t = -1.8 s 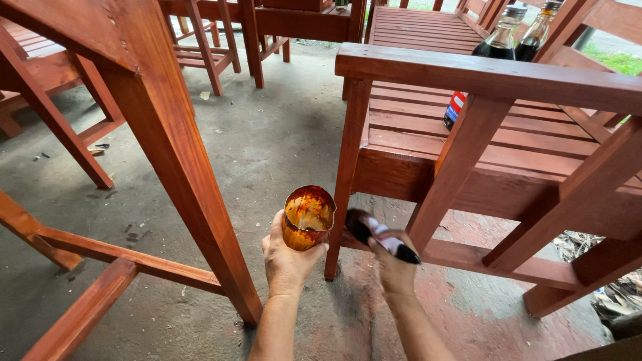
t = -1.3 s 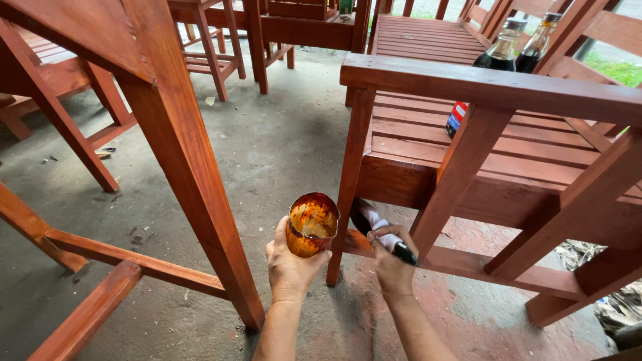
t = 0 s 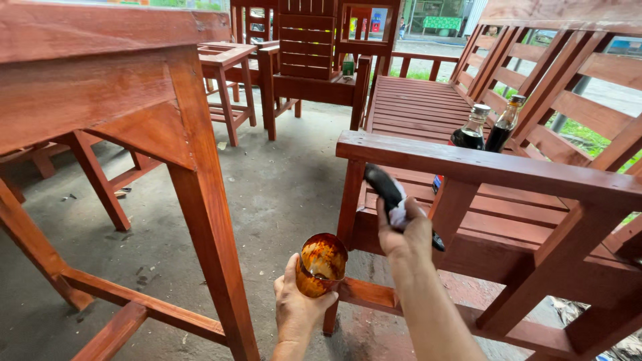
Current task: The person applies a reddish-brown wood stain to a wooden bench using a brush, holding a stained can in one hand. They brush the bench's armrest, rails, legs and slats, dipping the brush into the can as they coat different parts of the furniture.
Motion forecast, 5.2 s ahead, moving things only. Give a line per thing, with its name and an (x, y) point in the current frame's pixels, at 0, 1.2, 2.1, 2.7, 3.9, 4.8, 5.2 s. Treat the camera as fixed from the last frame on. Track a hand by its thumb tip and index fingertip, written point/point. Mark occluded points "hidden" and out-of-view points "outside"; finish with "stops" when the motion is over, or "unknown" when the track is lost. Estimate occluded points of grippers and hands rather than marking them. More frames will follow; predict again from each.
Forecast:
stained can: (321, 265) (315, 268) (320, 284) (345, 299) (412, 276) (412, 268) (417, 264)
black-handled paintbrush wrapped in white cloth: (399, 206) (380, 251) (379, 272) (357, 312) (527, 276) (468, 321) (541, 259)
left hand: (335, 295)/(293, 254) (329, 293)/(290, 263) (333, 312)/(294, 272) (362, 327)/(334, 281) (427, 307)/(394, 263) (430, 300)/(388, 257) (437, 298)/(393, 257)
right hand: (414, 196)/(407, 195) (376, 260)/(378, 262) (374, 281)/(374, 276) (357, 323)/(349, 316) (519, 289)/(521, 285) (475, 337)/(471, 337) (537, 269)/(539, 269)

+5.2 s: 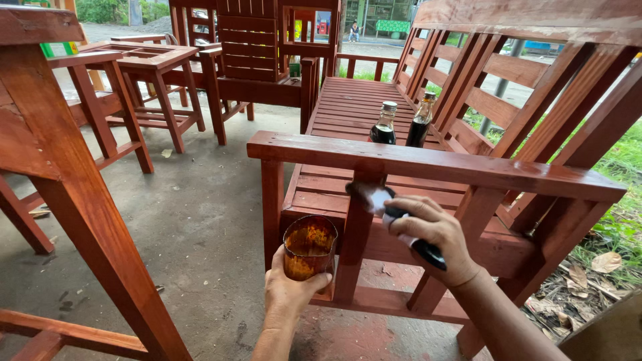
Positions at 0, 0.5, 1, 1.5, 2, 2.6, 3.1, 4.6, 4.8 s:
stained can: (309, 248) (310, 236) (320, 250) (316, 259) (317, 259) (321, 252) (319, 251) (345, 294) (351, 296)
black-handled paintbrush wrapped in white cloth: (395, 222) (426, 212) (376, 301) (392, 274) (373, 314) (409, 245) (437, 214) (393, 294) (376, 304)
left hand: (327, 279)/(288, 245) (333, 264)/(289, 232) (343, 276)/(304, 246) (338, 285)/(298, 255) (339, 285)/(301, 255) (338, 281)/(296, 248) (339, 280)/(295, 247) (352, 316)/(325, 270) (361, 319)/(333, 271)
right hand: (393, 231)/(394, 231) (418, 223)/(425, 220) (377, 306)/(376, 305) (389, 283)/(390, 281) (377, 323)/(377, 321) (412, 253)/(409, 249) (427, 221)/(432, 218) (394, 305)/(391, 301) (378, 318)/(373, 310)

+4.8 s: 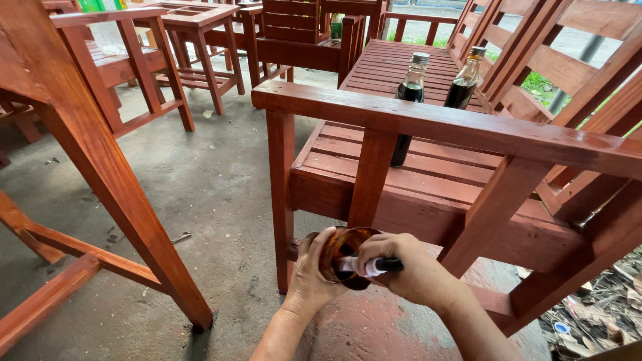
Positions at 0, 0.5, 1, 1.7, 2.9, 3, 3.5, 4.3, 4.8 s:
stained can: (347, 257) (348, 255) (353, 241) (335, 228) (335, 238) (335, 238) (335, 234) (334, 237) (324, 236)
black-handled paintbrush wrapped in white cloth: (365, 265) (383, 258) (452, 235) (426, 203) (416, 263) (422, 250) (416, 262) (401, 285) (394, 277)
left hand: (356, 281)/(330, 229) (351, 291)/(330, 236) (360, 274)/(332, 223) (343, 262)/(312, 214) (345, 271)/(319, 225) (345, 271)/(318, 225) (346, 267)/(316, 223) (344, 271)/(315, 229) (335, 266)/(305, 227)
right hand: (367, 280)/(361, 270) (381, 270)/(373, 262) (448, 241)/(461, 240) (409, 207)/(418, 207) (410, 270)/(421, 266) (415, 259)/(426, 255) (412, 267)/(424, 266) (398, 287)/(402, 285) (388, 274)/(395, 275)

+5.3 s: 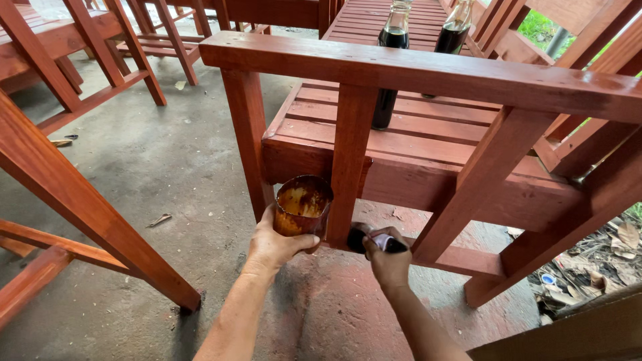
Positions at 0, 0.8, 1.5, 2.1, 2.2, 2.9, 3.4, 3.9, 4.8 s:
stained can: (303, 210) (288, 216) (290, 215) (291, 218) (288, 218) (285, 219) (295, 225) (303, 215) (306, 212)
black-handled paintbrush wrapped in white cloth: (377, 241) (409, 252) (394, 258) (388, 225) (380, 217) (372, 217) (393, 245) (379, 243) (409, 251)
left hand: (316, 241)/(281, 203) (302, 246)/(270, 203) (302, 245)/(271, 203) (302, 250)/(272, 207) (299, 251)/(267, 206) (297, 253)/(265, 208) (304, 261)/(273, 214) (314, 255)/(282, 204) (319, 247)/(287, 202)
right hand: (365, 239)/(372, 239) (403, 249)/(407, 248) (393, 262)/(392, 249) (383, 223)/(392, 217) (373, 209)/(378, 207) (360, 208)/(366, 210) (388, 245)/(395, 238) (390, 247)/(391, 236) (392, 275)/(402, 265)

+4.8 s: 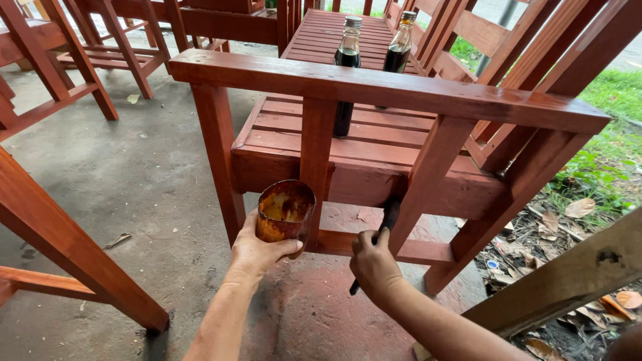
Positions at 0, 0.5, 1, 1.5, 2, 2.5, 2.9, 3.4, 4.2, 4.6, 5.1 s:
stained can: (285, 214) (290, 214) (314, 203) (316, 200) (316, 198) (311, 205) (297, 205) (296, 205) (289, 209) (286, 212) (294, 206)
black-handled paintbrush wrapped in white cloth: (377, 243) (367, 260) (389, 203) (411, 163) (394, 197) (379, 229) (402, 212) (412, 209) (379, 219) (367, 224) (392, 230)
left hand: (300, 244)/(266, 206) (302, 246)/(268, 206) (326, 238)/(292, 191) (328, 234)/(295, 188) (327, 233)/(292, 188) (325, 236)/(288, 195) (311, 235)/(276, 195) (309, 238)/(273, 197) (303, 239)/(263, 202) (300, 242)/(261, 204) (308, 237)/(272, 198)
right hand: (365, 265)/(372, 256) (360, 273)/(358, 275) (388, 203)/(381, 206) (387, 181)/(394, 178) (379, 220)/(399, 208) (370, 246)/(365, 235) (397, 220)/(409, 214) (401, 214)/(411, 212) (368, 230)/(373, 223) (352, 231)/(357, 227) (376, 239)/(382, 233)

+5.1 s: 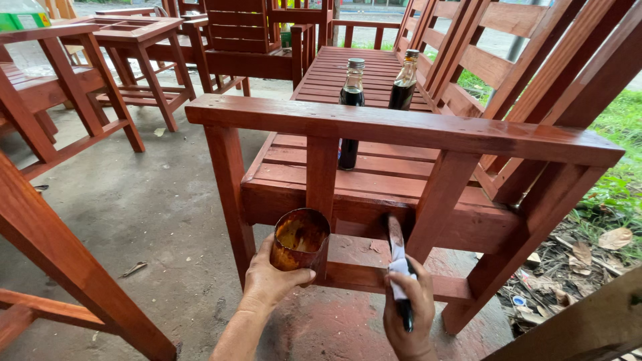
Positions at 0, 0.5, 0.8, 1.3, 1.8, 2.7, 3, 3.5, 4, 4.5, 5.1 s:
stained can: (300, 242) (300, 246) (292, 247) (286, 247) (282, 247) (286, 244) (291, 247) (291, 247) (284, 245) (279, 244) (272, 246)
black-handled paintbrush wrapped in white cloth: (399, 269) (410, 249) (377, 259) (404, 275) (355, 272) (390, 279) (379, 276) (382, 270) (397, 268) (365, 245) (348, 281)
left hand: (313, 275)/(279, 233) (311, 279)/(276, 237) (305, 279)/(270, 237) (300, 281)/(267, 239) (295, 281)/(262, 240) (301, 278)/(268, 235) (305, 282)/(272, 237) (305, 282)/(273, 239) (299, 277)/(265, 235) (292, 277)/(261, 234) (285, 280)/(251, 235)
right hand: (383, 279)/(389, 272) (397, 254)/(406, 251) (362, 269)/(372, 266) (392, 284)/(399, 278) (342, 280)/(344, 278) (379, 289)/(384, 283) (364, 277)/(368, 275) (372, 279)/(377, 276) (382, 276)/(388, 273) (356, 255)/(361, 255) (340, 294)/(346, 294)

